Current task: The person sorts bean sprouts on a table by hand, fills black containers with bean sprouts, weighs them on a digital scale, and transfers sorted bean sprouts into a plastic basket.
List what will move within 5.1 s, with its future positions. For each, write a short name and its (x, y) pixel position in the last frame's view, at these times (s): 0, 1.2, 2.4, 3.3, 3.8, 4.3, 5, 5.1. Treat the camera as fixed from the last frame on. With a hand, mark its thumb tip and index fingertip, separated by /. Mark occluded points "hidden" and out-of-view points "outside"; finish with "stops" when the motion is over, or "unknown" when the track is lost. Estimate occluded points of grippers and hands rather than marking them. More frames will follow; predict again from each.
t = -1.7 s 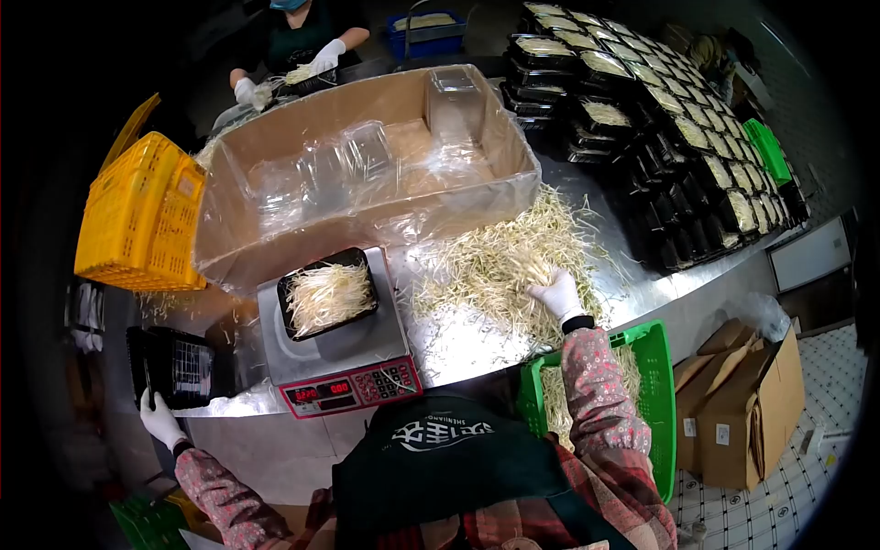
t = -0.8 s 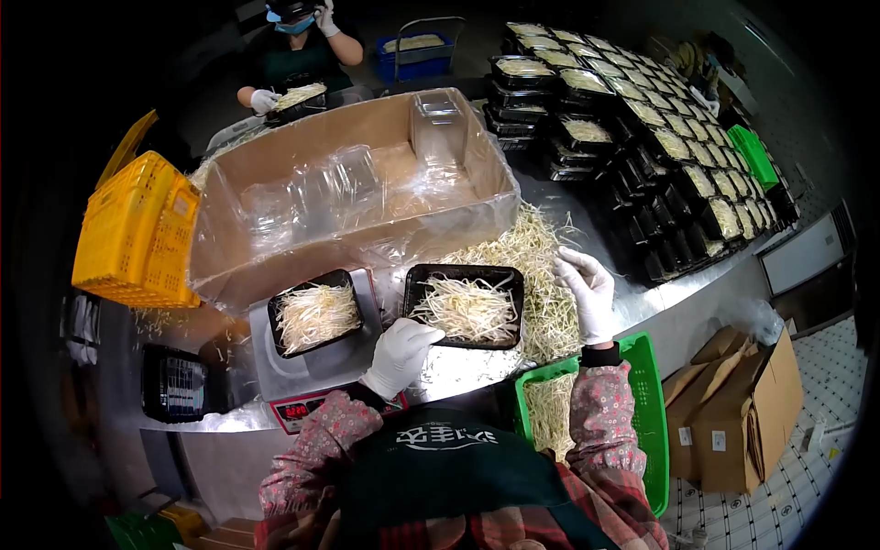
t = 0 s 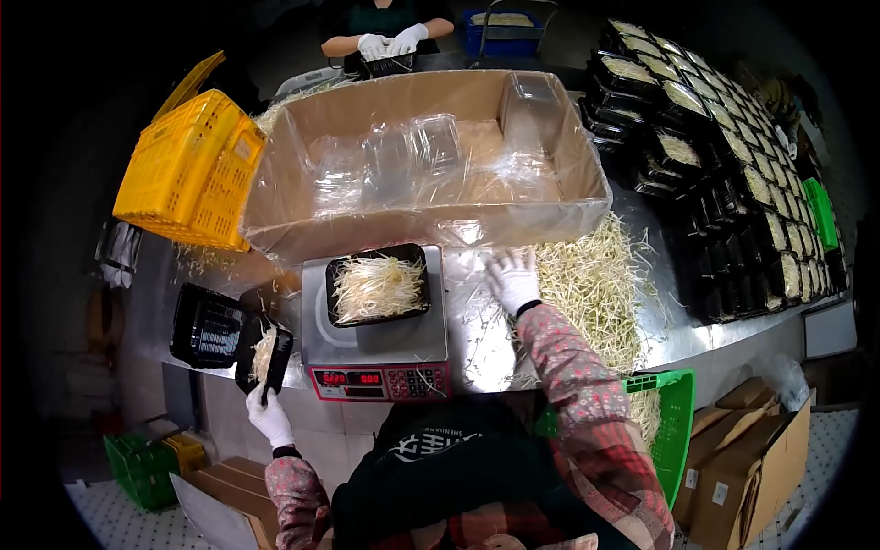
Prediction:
pile of loose bean sprouts: (584, 296) (583, 303) (588, 275) (576, 294) (581, 308) (584, 322) (573, 308) (585, 303)
left hand: (269, 390)/(261, 383) (433, 395)/(449, 379) (561, 295)/(558, 246) (558, 288)/(551, 251) (567, 267)/(568, 242) (582, 269)/(585, 246) (565, 286)/(564, 264) (557, 305)/(558, 285)
right hand: (487, 278)/(489, 261) (480, 380)/(472, 351) (591, 280)/(616, 254) (596, 246)/(603, 220) (654, 244)/(668, 240) (679, 293)/(685, 296) (590, 281)/(595, 281) (560, 302)/(571, 287)

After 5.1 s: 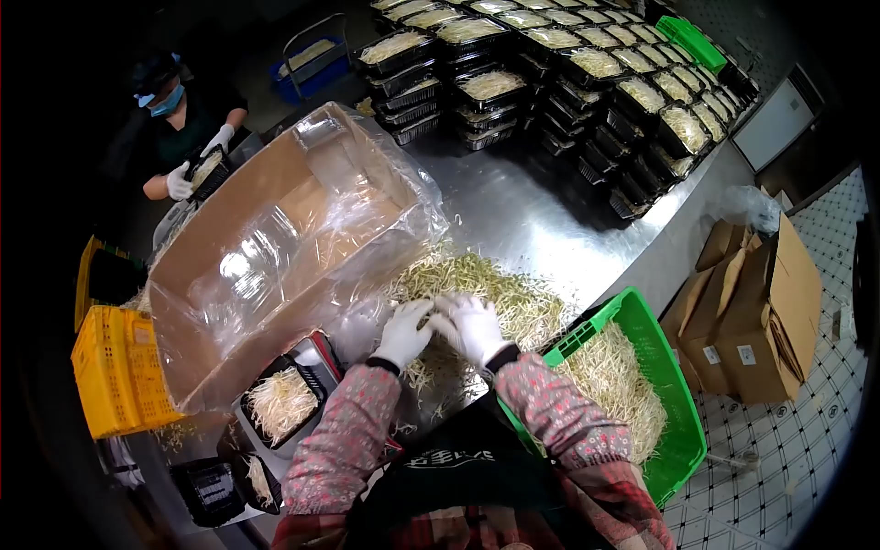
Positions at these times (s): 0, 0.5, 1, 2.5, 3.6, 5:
pile of loose bean sprouts: (467, 302) (471, 291) (435, 322) (446, 320) (449, 314) (448, 305)
left hand: (438, 324)/(432, 302) (464, 319)/(457, 279) (408, 322)/(410, 298) (411, 395)/(404, 342) (404, 395)/(393, 336) (399, 336)/(411, 308)
right hand: (434, 324)/(442, 299) (490, 318)/(484, 268) (451, 310)/(431, 283) (458, 394)/(428, 332) (449, 382)/(433, 312) (455, 343)/(444, 305)

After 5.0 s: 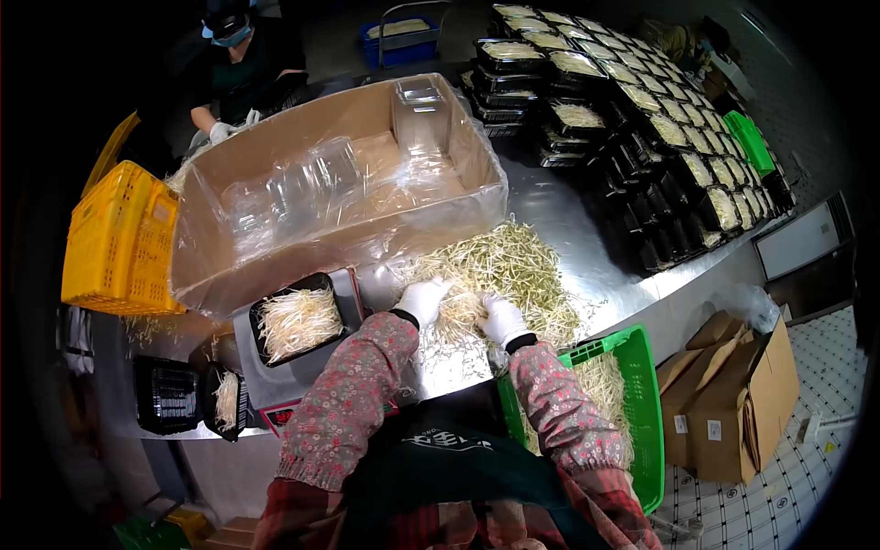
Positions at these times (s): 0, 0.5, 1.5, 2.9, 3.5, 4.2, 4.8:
black plastic tray: (168, 393) (168, 393) (165, 392) (410, 321) (199, 395) (227, 405) (227, 405)
black plastic tray: hidden hidden hidden (164, 393) (164, 393) (162, 392) (211, 399)
handful of bean sprouts: hidden hidden (439, 289) (410, 323) (198, 394) (218, 399) hidden
left hand: (431, 300)/(452, 278) (424, 322)/(436, 300) (165, 428)/(162, 426) (369, 369)/(362, 359) (217, 437)/(212, 439) (166, 420)/(164, 411) (218, 434)/(203, 418)
right hand: (480, 324)/(481, 285) (476, 310)/(483, 284) (451, 314)/(453, 260) (486, 285)/(476, 248) (481, 258)/(475, 250) (456, 270)/(450, 260) (403, 310)/(404, 271)

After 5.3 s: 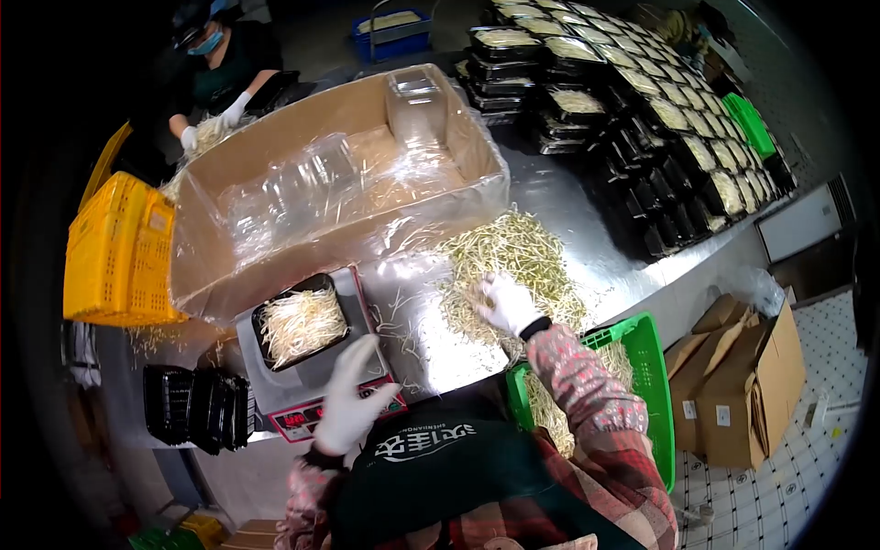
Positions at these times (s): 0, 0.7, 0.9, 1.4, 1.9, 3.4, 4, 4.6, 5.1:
pile of loose bean sprouts: (509, 275) (521, 269) (511, 275) (508, 280) (516, 274) (512, 272) (503, 275) (410, 331) (410, 331)
handful of bean sprouts: hidden hidden hidden hidden hidden hidden hidden (481, 250) (203, 370)
left hand: (392, 391)/(373, 341) (484, 309)/(490, 277) (454, 329)/(463, 290) (444, 352)/(477, 300) (479, 297)/(493, 257) (449, 300)/(463, 286) (414, 340)/(422, 321) (200, 442)/(174, 441) (233, 439)/(226, 436)
right hand: (478, 307)/(476, 288) (521, 305)/(521, 280) (542, 333)/(563, 290) (508, 351)/(520, 293) (517, 297)/(514, 269) (526, 287)/(528, 276) (472, 315)/(487, 264) (461, 280)/(457, 261) (181, 408)/(159, 386)

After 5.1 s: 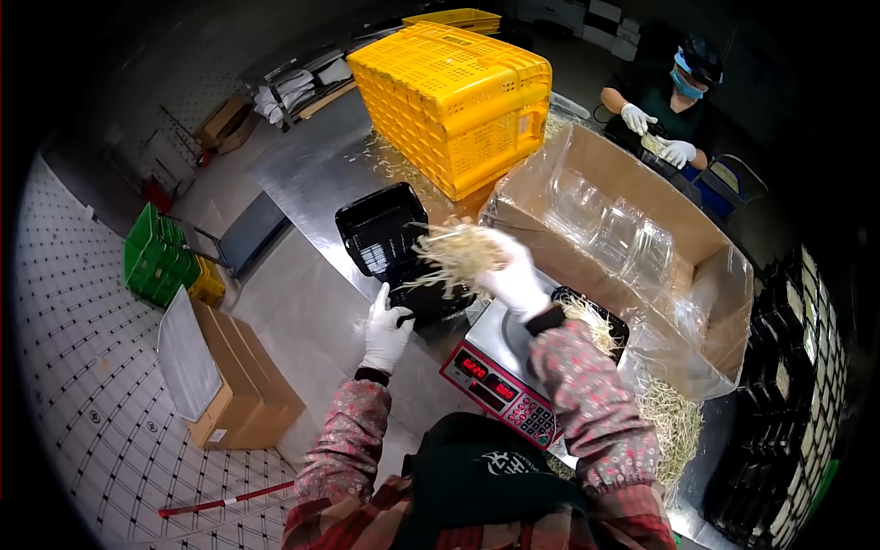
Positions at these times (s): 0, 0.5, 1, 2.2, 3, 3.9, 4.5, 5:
black plastic tray: (381, 228) (381, 228) (405, 221) (434, 281) stops
pile of loose bean sprouts: (668, 429) (668, 429) (668, 429) (696, 447) (696, 450) (747, 460) (699, 449) (701, 444)
handful of bean sprouts: (458, 254) (433, 292) (433, 292) hidden hidden hidden hidden hidden
left hand: (411, 319)/(410, 310) (385, 299)/(377, 280) (385, 236)/(381, 227) (627, 470)/(661, 459) (648, 409)/(653, 382) (716, 411)/(724, 399) (662, 435)/(674, 429) (665, 432)/(675, 425)
right hand: (466, 272)/(466, 233) (548, 285)/(540, 257) (707, 397)/(710, 383) (626, 480)/(662, 472) (679, 470)/(693, 472) (736, 476)/(742, 465) (664, 455)/(675, 448) (668, 447)/(680, 434)

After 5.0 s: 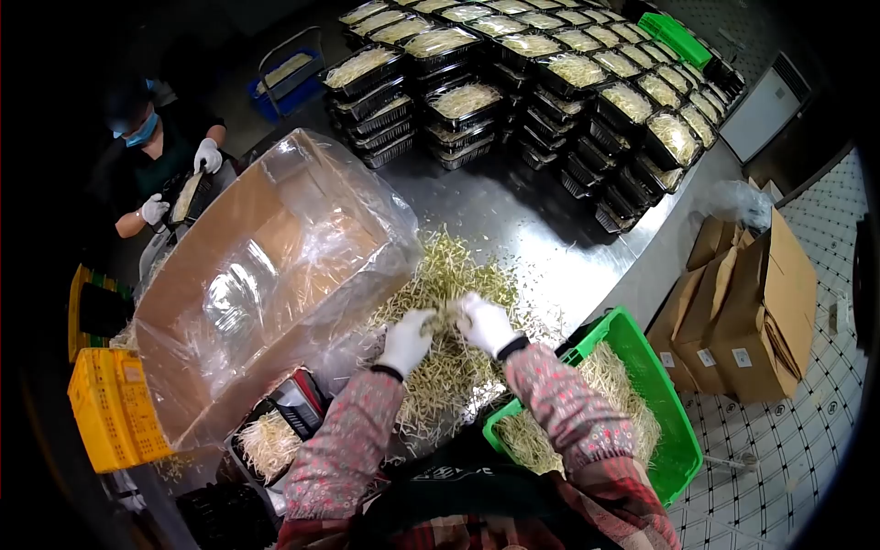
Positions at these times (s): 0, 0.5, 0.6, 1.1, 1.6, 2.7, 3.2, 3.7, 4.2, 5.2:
pile of loose bean sprouts: (443, 327) (442, 330) (443, 335) (448, 343) (443, 349) (391, 405) (430, 342) (427, 364) (450, 313) (446, 331)
left hand: (432, 334)/(432, 312) (423, 329)/(380, 305) (437, 317)/(395, 281) (445, 324)/(434, 293) (422, 376)/(424, 335) (380, 378)/(359, 323) (405, 408)/(380, 359) (387, 418)/(364, 377) (426, 324)/(432, 300) (426, 352)/(426, 328)
right hand: (458, 329)/(449, 306) (443, 281)/(452, 234) (429, 295)/(432, 252) (467, 317)/(479, 293) (435, 380)/(424, 339) (416, 372)/(383, 326) (441, 399)/(434, 335) (415, 409)/(391, 371) (440, 340)/(438, 297) (450, 296)/(448, 293)

